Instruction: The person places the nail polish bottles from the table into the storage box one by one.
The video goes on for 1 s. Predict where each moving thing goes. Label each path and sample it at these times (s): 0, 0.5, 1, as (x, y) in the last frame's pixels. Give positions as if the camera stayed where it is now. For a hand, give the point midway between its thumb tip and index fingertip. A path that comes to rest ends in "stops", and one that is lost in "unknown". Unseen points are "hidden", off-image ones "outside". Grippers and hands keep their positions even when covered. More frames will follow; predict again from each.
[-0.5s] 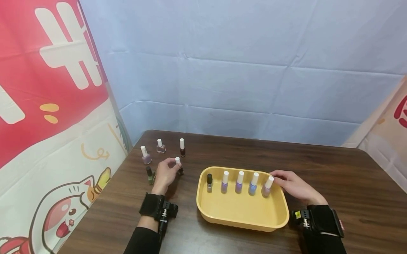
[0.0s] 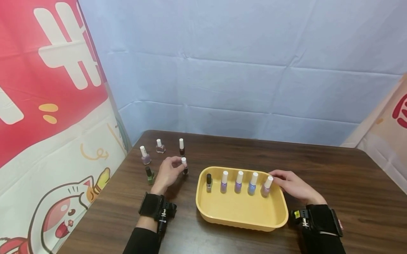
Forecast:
black nail polish bottle with white cap: (184, 166) (192, 166) (203, 176)
left hand: (191, 163) (198, 163) (208, 173)

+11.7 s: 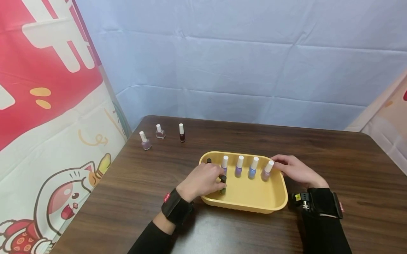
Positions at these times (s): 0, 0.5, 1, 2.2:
left hand: (229, 184) (230, 183) (230, 183) (165, 130)

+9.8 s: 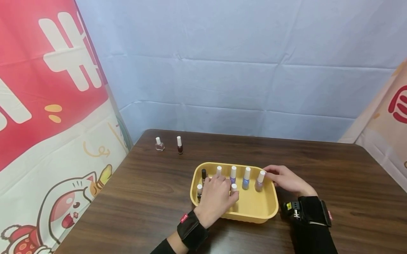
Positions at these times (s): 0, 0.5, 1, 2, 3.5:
left hand: (236, 193) (237, 194) (237, 195) (231, 184) (163, 148)

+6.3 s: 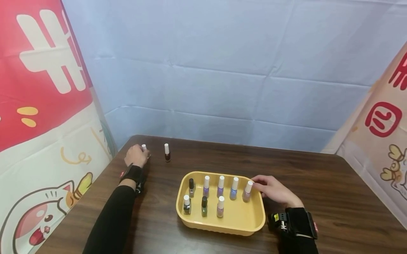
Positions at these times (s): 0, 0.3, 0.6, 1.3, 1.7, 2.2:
clear pink nail polish bottle with white cap: hidden (145, 150) (146, 151) (149, 150) (154, 148) (166, 151)

